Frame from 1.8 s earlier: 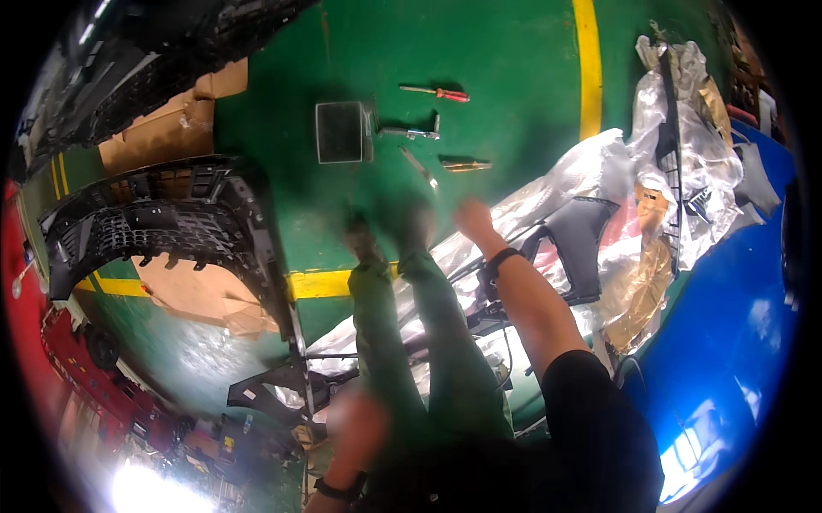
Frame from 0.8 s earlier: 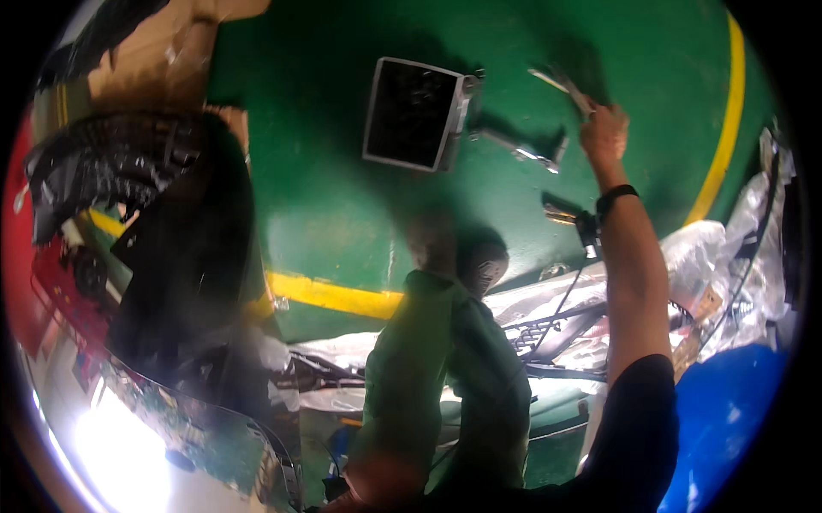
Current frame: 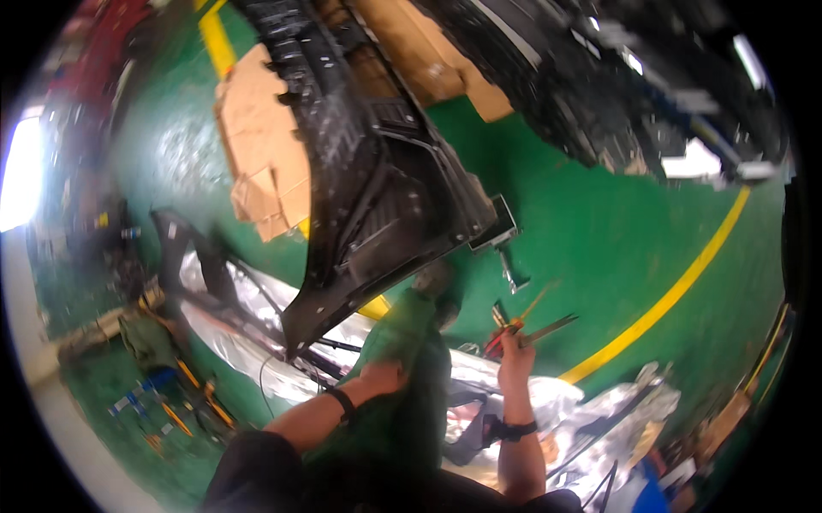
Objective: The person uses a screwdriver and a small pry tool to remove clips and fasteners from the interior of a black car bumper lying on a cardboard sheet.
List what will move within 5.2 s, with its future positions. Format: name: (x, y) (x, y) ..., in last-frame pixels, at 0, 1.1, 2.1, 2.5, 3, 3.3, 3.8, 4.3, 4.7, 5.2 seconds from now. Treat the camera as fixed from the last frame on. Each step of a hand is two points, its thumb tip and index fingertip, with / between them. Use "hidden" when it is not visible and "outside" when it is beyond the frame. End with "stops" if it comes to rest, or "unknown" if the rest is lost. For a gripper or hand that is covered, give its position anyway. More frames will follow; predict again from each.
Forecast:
red-handled screwdriver: (514, 324) (115, 331) (44, 196) (45, 133) (63, 76) (75, 52) (121, 31) (139, 28) (127, 46) (149, 49)
forked metal pry tool: (546, 330) (123, 310) (45, 203) (42, 144) (57, 84) (69, 57) (129, 12) (143, 21) (119, 51) (144, 50)
left hand: (405, 372)/(395, 374) (154, 365)/(169, 331) (69, 216)/(74, 191) (52, 151)/(64, 130) (63, 100)/(75, 75) (69, 84)/(82, 65) (101, 34)/(115, 24) outside outside outside
right hand: (507, 333)/(502, 336) (161, 368)/(161, 348) (58, 224)/(61, 217) (52, 155)/(55, 151) (62, 97)/(64, 93) (71, 73)/(73, 68) (127, 28)/(132, 26) (143, 26)/(149, 25) (127, 51)/(132, 51) (148, 53)/(154, 54)

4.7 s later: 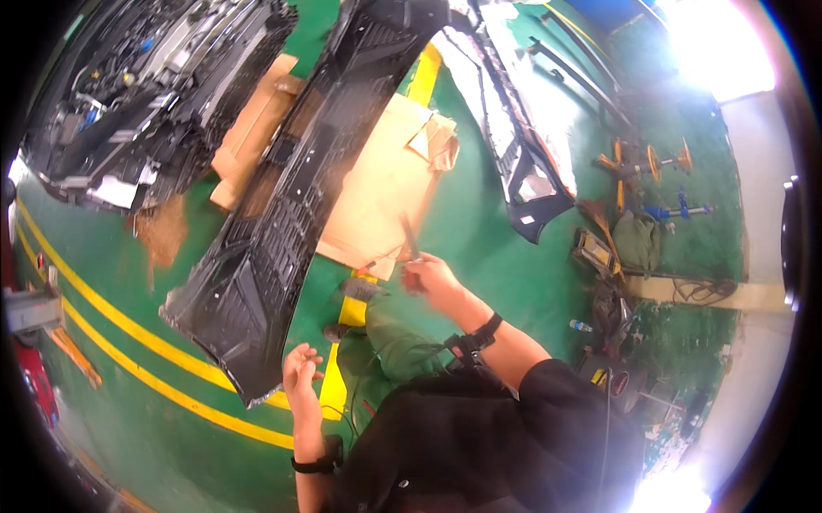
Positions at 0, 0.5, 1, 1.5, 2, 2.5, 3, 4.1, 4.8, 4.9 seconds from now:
red-handled screwdriver: (398, 262) (383, 263) (369, 251) (363, 234) (339, 237) stops
forked metal pry tool: (411, 241) (393, 247) (368, 225) (373, 212) (361, 204) (281, 260) (307, 274) (302, 275) (296, 278) (297, 279)
left hand: (308, 364)/(307, 347) (312, 353)/(310, 343) (321, 318)/(321, 312) (334, 296)/(327, 290) (319, 302)/(305, 296) (277, 334)/(270, 340) (283, 338)/(274, 346) (268, 304)/(277, 316) (276, 308)/(280, 315) (277, 309)/(280, 316)
right hand: (406, 265)/(401, 261) (392, 266)/(389, 263) (377, 235)/(374, 236) (377, 228)/(377, 228) (368, 218)/(369, 220) (291, 265)/(295, 271) (314, 278)/(314, 280) (311, 274)/(311, 276) (304, 278)/(307, 281) (304, 279)/(307, 282)

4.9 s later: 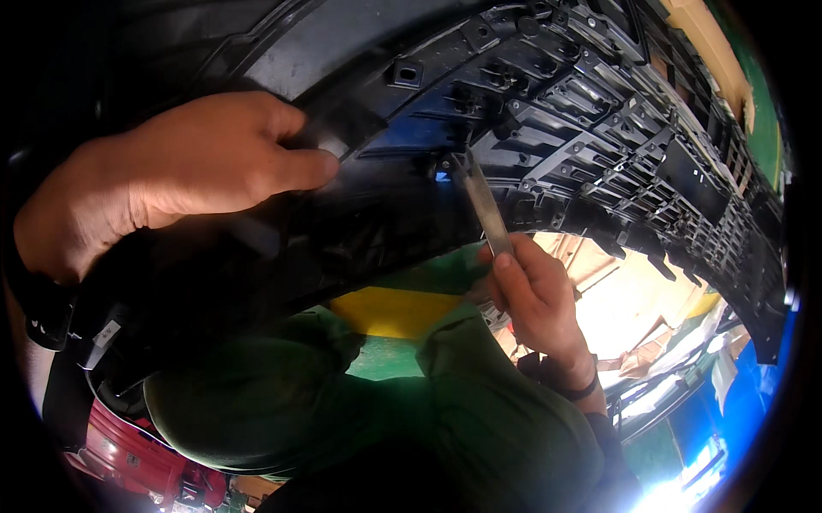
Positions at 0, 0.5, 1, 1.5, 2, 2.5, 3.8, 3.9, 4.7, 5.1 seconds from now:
forked metal pry tool: (487, 212) (479, 224) (484, 223) (479, 213) (473, 215) (463, 183) (461, 189) (461, 188) (461, 186) (457, 182)
black car bumper with grille: (642, 147) (629, 164) (625, 164) (632, 167) (643, 178) (664, 171) (651, 156) stops
left hand: (334, 174)/(306, 186) (334, 174)/(316, 170) (335, 172)/(312, 165) (339, 179)/(327, 174) (332, 177)/(321, 177) (337, 183)/(326, 177) (310, 200)/(288, 207) (308, 200)/(286, 208) (315, 195)/(292, 204) (319, 200)/(309, 206)
right hand: (501, 258)/(484, 260) (496, 276)/(481, 284) (501, 268)/(489, 283) (489, 252)/(501, 285) (474, 250)/(498, 292) (478, 202)/(487, 206) (472, 209)/(489, 222) (471, 209)/(488, 221) (470, 208)/(490, 221) (477, 224)/(481, 219)

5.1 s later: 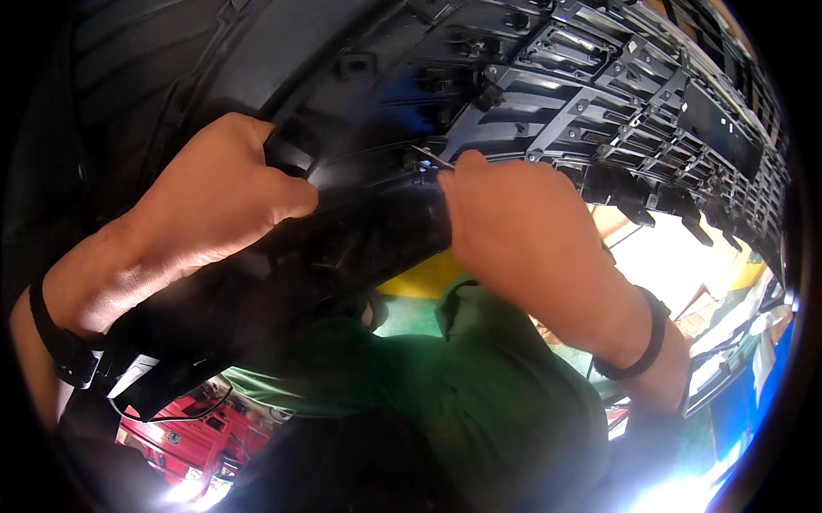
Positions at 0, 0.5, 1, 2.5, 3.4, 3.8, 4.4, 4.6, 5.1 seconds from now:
forked metal pry tool: (441, 162) (445, 164) (484, 99) (509, 184) (554, 190) (581, 194) (519, 196) (463, 216) (436, 249)
black car bumper with grille: (649, 103) (653, 98) (667, 95) (677, 114) (678, 111) (674, 107) (664, 102) (667, 101) (683, 136)
left hand: (297, 201)/(290, 208) (292, 202)/(289, 205) (288, 198)/(274, 206) (293, 246)/(315, 172) (280, 252)/(315, 165) (271, 249)/(313, 172) (278, 245)/(319, 173) (291, 230)/(315, 168) (184, 253)/(142, 267)
right hand: (466, 202)/(473, 196) (463, 197)/(473, 198) (498, 122)/(520, 142) (516, 206)/(520, 206) (563, 200)/(561, 197) (576, 202)/(577, 206) (492, 238)/(519, 197) (460, 247)/(474, 202) (440, 241)/(458, 239)

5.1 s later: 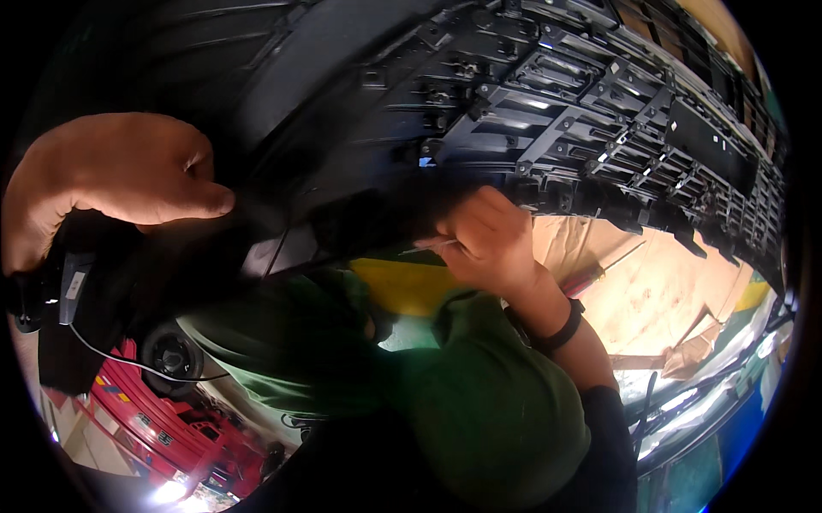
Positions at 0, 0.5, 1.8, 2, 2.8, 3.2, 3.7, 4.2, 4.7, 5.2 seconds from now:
forked metal pry tool: (434, 244) (453, 227) (639, 231) (689, 338) (549, 224) (476, 230) (449, 251) (449, 247) (448, 262) (443, 241)
black car bumper with grille: (642, 122) (627, 167) (524, 4) outside (587, 118) (651, 145) (652, 127) (649, 112) (655, 100) (654, 102)
left hand: (217, 202)/(174, 210) (316, 347)/(300, 308) (521, 173)/(535, 127) (536, 187)/(553, 140) (497, 149)/(507, 128) (459, 230)/(465, 224) (289, 141)/(293, 131) (327, 140)/(317, 139) (381, 45)/(372, 54) (414, 60)/(398, 62)
right hand: (439, 239)/(454, 234) (435, 222)/(461, 225) (611, 198)/(611, 173) (652, 258)/(655, 213) (502, 192)/(514, 199) (440, 222)/(455, 221) (426, 237)/(450, 234) (429, 240)/(446, 238) (431, 243)/(446, 241) (431, 242)/(443, 230)

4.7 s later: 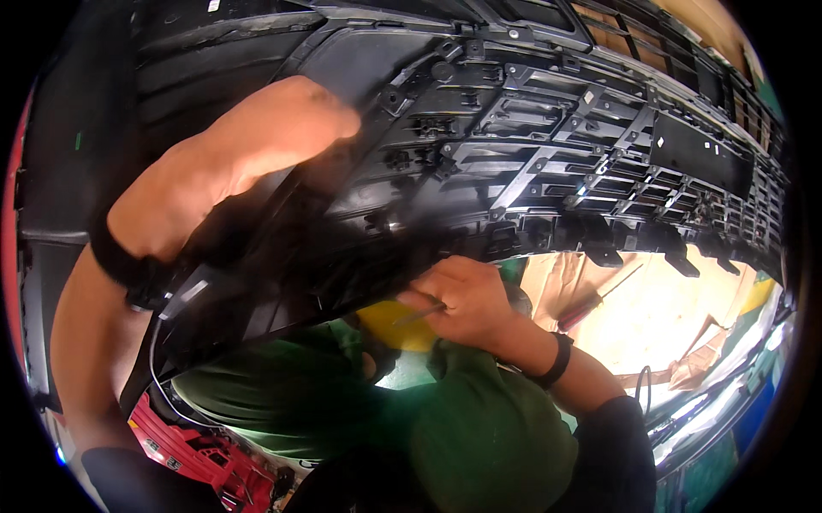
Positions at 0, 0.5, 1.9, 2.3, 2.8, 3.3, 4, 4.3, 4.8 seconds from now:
forked metal pry tool: (424, 313) (418, 294) (459, 162) (452, 157) (451, 155) (450, 155) (474, 128) stops
black car bumper with grille: (629, 135) (629, 137) (576, 108) (589, 122) (597, 127) (595, 127) (626, 125) (622, 123) (615, 122)
left hand: (340, 117)/(336, 122) (372, 129)/(361, 127) (389, 123)/(350, 139) (384, 129)/(350, 134) (381, 130)/(357, 134) (386, 128)/(360, 134) (377, 128)/(345, 136) (375, 128)/(354, 138) (378, 126)/(360, 139)
right hand: (407, 297)/(421, 294) (406, 296)/(418, 284) (468, 166)/(496, 184) (462, 163)/(491, 181) (479, 174)/(484, 178) (476, 175)/(480, 176) (487, 132)/(509, 155) (487, 140)/(500, 152) (495, 143)/(499, 144)

